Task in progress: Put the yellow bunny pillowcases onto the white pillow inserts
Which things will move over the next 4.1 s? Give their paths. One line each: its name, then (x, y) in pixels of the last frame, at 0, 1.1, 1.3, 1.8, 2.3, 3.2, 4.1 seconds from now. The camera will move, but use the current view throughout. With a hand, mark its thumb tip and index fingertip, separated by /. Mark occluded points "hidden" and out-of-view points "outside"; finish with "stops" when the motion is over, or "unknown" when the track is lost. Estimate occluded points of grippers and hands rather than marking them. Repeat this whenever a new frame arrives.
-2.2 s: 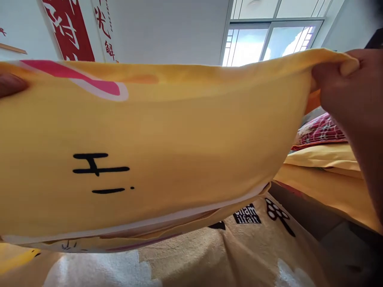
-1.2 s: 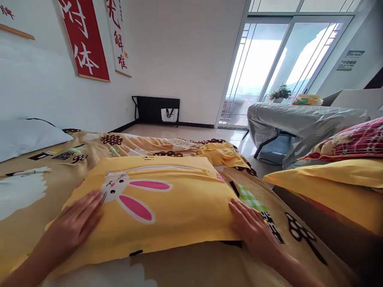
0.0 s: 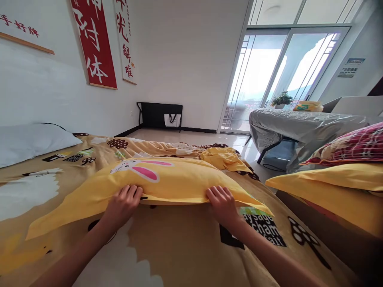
pillow in yellow bunny pillowcase: (165, 182) (165, 195) (165, 196) (165, 199) (165, 200) (162, 193) (160, 200)
left hand: (132, 193)/(136, 196) (170, 217)/(170, 219) (171, 219)/(170, 222) (171, 227)/(171, 229) (187, 229)/(191, 222) (184, 213)/(185, 213) (182, 230)/(185, 231)
right hand: (213, 196)/(209, 201) (188, 220)/(188, 223) (194, 219)/(193, 223) (202, 222)/(199, 221) (208, 225)/(209, 232) (229, 212)/(227, 212) (268, 225)/(255, 220)

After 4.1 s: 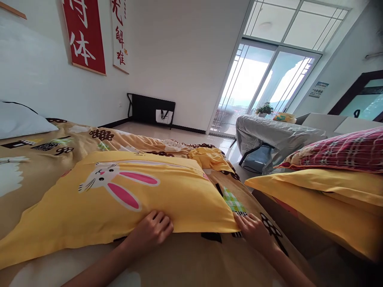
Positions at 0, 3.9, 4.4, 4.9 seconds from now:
pillow in yellow bunny pillowcase: (144, 195) (147, 218) (156, 215) (158, 212)
right hand: (243, 220)/(232, 215) (248, 231)/(252, 240) (208, 179)/(204, 181) (199, 180)/(200, 182)

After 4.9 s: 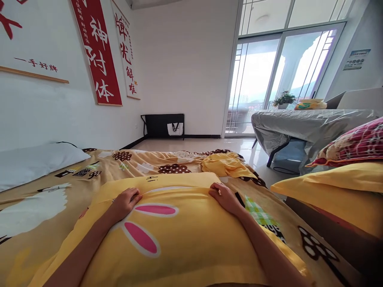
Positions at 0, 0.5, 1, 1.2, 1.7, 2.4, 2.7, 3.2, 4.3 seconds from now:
pillow in yellow bunny pillowcase: (171, 227) (177, 219) (182, 172) (181, 171) (180, 172) (169, 176) (168, 174) (170, 172) (170, 172)
left hand: (141, 194)/(138, 200) (134, 170)/(134, 177) (150, 178)/(147, 188) (152, 179)/(150, 188) (152, 183)/(149, 193) (219, 211)/(228, 209) (221, 211)/(225, 214) (223, 211)/(223, 215) (219, 208)/(223, 211)
right hand: (210, 190)/(211, 192) (221, 178)/(223, 182) (227, 183)/(227, 187) (224, 185)/(223, 192) (209, 209)/(208, 208) (221, 220)/(216, 220) (238, 195)/(245, 206) (242, 198)/(244, 201) (242, 196)/(238, 198)

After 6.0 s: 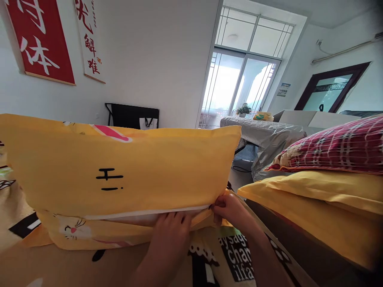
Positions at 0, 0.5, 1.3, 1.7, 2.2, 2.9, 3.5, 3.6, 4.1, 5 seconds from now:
pillow in yellow bunny pillowcase: (132, 183) (128, 186) (139, 185) (140, 186) (137, 185) (132, 186) (130, 184) (130, 185) (131, 185) (138, 184)
left hand: (178, 225)/(186, 226) (174, 213)/(178, 218) (209, 203)/(210, 207) (210, 203)/(211, 207) (209, 204)/(209, 208) (209, 211)/(213, 213) (210, 213)/(216, 213) (211, 213)/(215, 212) (212, 213)/(213, 213) (197, 210)/(203, 212)
right hand: (213, 211)/(213, 216) (214, 208)/(221, 216) (219, 206)/(225, 211) (218, 205)/(222, 211) (218, 208)/(223, 212) (220, 212)/(224, 217) (224, 209)/(221, 213) (224, 209)/(221, 213) (228, 213)/(225, 217) (217, 207)/(213, 212)

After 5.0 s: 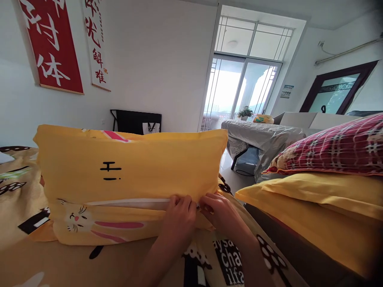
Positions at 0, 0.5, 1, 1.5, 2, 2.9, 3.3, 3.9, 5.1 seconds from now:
pillow in yellow bunny pillowcase: (132, 185) (132, 184) (129, 185) (136, 186) (139, 186) (138, 186) (142, 183) (141, 183) (143, 187)
left hand: (187, 211)/(193, 213) (182, 207)/(186, 212) (177, 205)/(182, 209) (158, 208)/(165, 211) (141, 214)/(150, 218) (142, 220)/(151, 223) (145, 218)/(151, 225) (127, 208)/(126, 217) (59, 204)/(60, 215)
right hand: (207, 208)/(203, 213) (202, 213)/(200, 215) (190, 211)/(190, 210) (188, 207)/(191, 212) (176, 207)/(170, 203) (155, 211)/(155, 219) (156, 207)/(155, 217) (156, 205)/(155, 212) (156, 205)/(155, 210)

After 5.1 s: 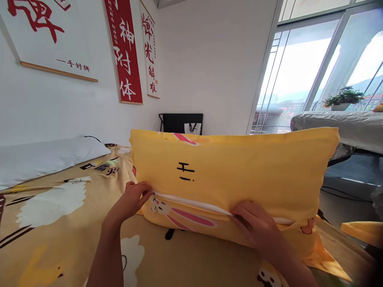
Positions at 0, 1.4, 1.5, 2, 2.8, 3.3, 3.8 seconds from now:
left hand: (152, 190)/(151, 198) (139, 186)/(137, 192) (140, 185)/(139, 190) (172, 206)/(182, 198) (190, 198)/(191, 205) (180, 222)/(185, 235) (186, 215)/(189, 226)
right hand: (234, 212)/(233, 218) (233, 212)/(231, 215) (233, 211)/(231, 213) (234, 209)/(231, 210) (239, 207)/(234, 207) (245, 232)/(247, 248) (244, 225)/(245, 237)

